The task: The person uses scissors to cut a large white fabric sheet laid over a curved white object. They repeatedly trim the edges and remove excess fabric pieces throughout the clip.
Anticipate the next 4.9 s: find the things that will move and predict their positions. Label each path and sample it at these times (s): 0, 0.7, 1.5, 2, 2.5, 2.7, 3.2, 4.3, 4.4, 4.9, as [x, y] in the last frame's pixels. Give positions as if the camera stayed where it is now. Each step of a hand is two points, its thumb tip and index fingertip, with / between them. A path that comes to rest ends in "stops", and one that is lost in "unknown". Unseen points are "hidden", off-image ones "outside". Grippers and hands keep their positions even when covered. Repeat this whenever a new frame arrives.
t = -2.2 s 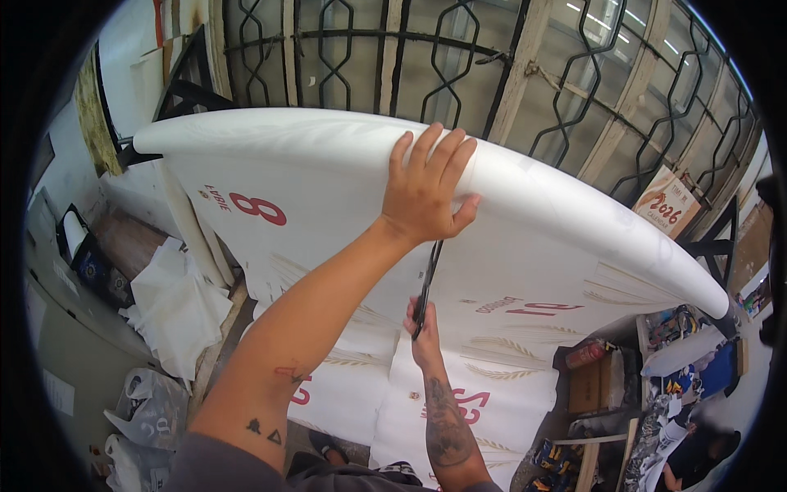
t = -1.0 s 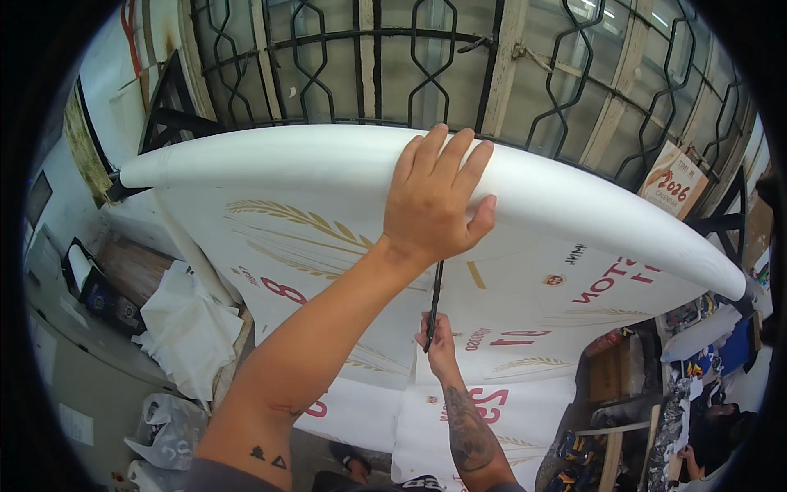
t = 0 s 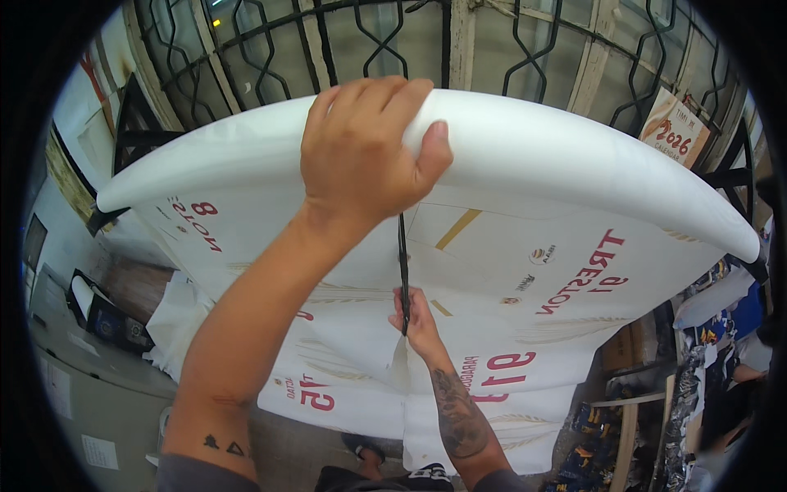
black scissors: [403, 271] [407, 259] [397, 267] [390, 266] [393, 278] [380, 255] [382, 276] [380, 252] [375, 259] [470, 469]
large roll of white printed sheet: [455, 138] [439, 134] [435, 128] [460, 108] [414, 109] [389, 96] [374, 84] [350, 81] [356, 79] [419, 117]
left hand: [439, 124]/[421, 92] [382, 137]/[377, 87] [393, 131]/[386, 87] [462, 173]/[461, 118] [435, 82]/[399, 87] [428, 155]/[419, 93] [382, 76]/[387, 59] [398, 54]/[377, 72] [399, 49]/[387, 75] [338, 351]/[338, 340]
right hand: [388, 316]/[394, 293] [390, 315]/[395, 290] [383, 327]/[392, 300] [379, 313]/[389, 290] [381, 323]/[390, 303] [377, 318]/[387, 294] [373, 325]/[381, 302] [378, 312]/[385, 291] [372, 318]/[378, 298] [486, 490]/[484, 484]

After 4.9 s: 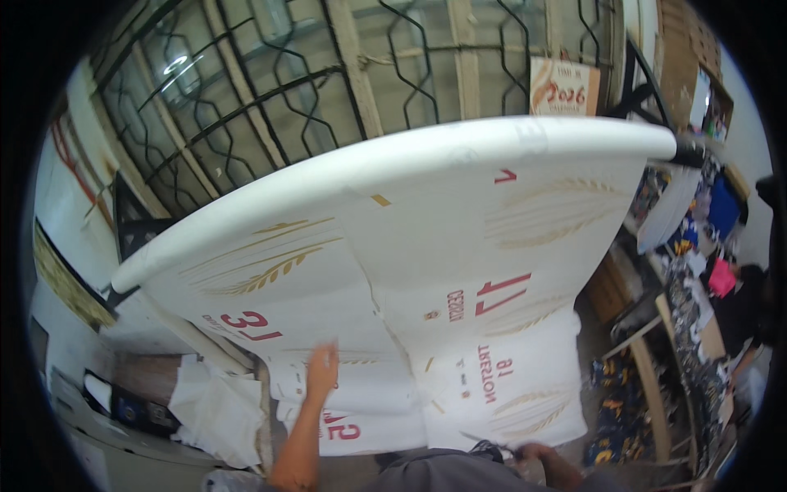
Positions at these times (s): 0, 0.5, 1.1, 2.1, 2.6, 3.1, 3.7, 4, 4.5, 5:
black scissors: [494, 446] [483, 429] [469, 407] [434, 453] [434, 432] [379, 278] [350, 271] [349, 267] [347, 273] [355, 271]
large roll of white printed sheet: [375, 160] [375, 160] [375, 160] [375, 160] [375, 160] [336, 180] [369, 159] [370, 167] [377, 161] [357, 163]
left hand: [336, 356]/[334, 349] [361, 467]/[361, 468] [360, 461]/[362, 462] [329, 439]/[330, 437] [323, 437]/[321, 437] [304, 218]/[288, 186] [279, 162]/[275, 162] [310, 196]/[296, 173] [294, 146]/[285, 147] [300, 146]/[294, 116]
right hand: [517, 461]/[513, 457] [518, 424]/[518, 425] [489, 422]/[492, 423] [438, 477]/[443, 480] [433, 454]/[436, 463] [379, 313]/[387, 305] [354, 308]/[357, 293] [350, 306]/[353, 289] [355, 319]/[355, 303] [360, 314]/[360, 297]

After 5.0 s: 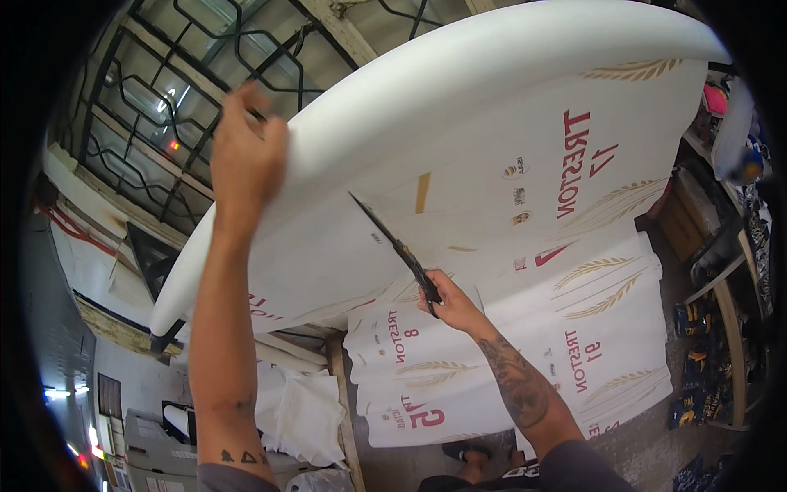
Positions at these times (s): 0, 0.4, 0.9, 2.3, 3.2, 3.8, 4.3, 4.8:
black scissors: [403, 252] [400, 257] [419, 286] [414, 268] [412, 282] [416, 277] [418, 277] [384, 231]
large roll of white printed sheet: [357, 117] [364, 117] [347, 131] [341, 131] [328, 148] [322, 140] [351, 118] [383, 78]
left hand: [268, 119]/[252, 89] [305, 183]/[270, 149] [253, 118]/[258, 141] [310, 127]/[290, 123] [309, 97]/[305, 105] [290, 94]/[278, 103] [290, 121]/[281, 131] [295, 161]/[261, 137]
right hand: [420, 304]/[415, 283] [419, 314]/[418, 293] [418, 325]/[419, 305] [432, 325]/[431, 307] [422, 341]/[422, 322] [420, 332]/[420, 313] [421, 325]/[422, 304] [405, 288]/[406, 263]

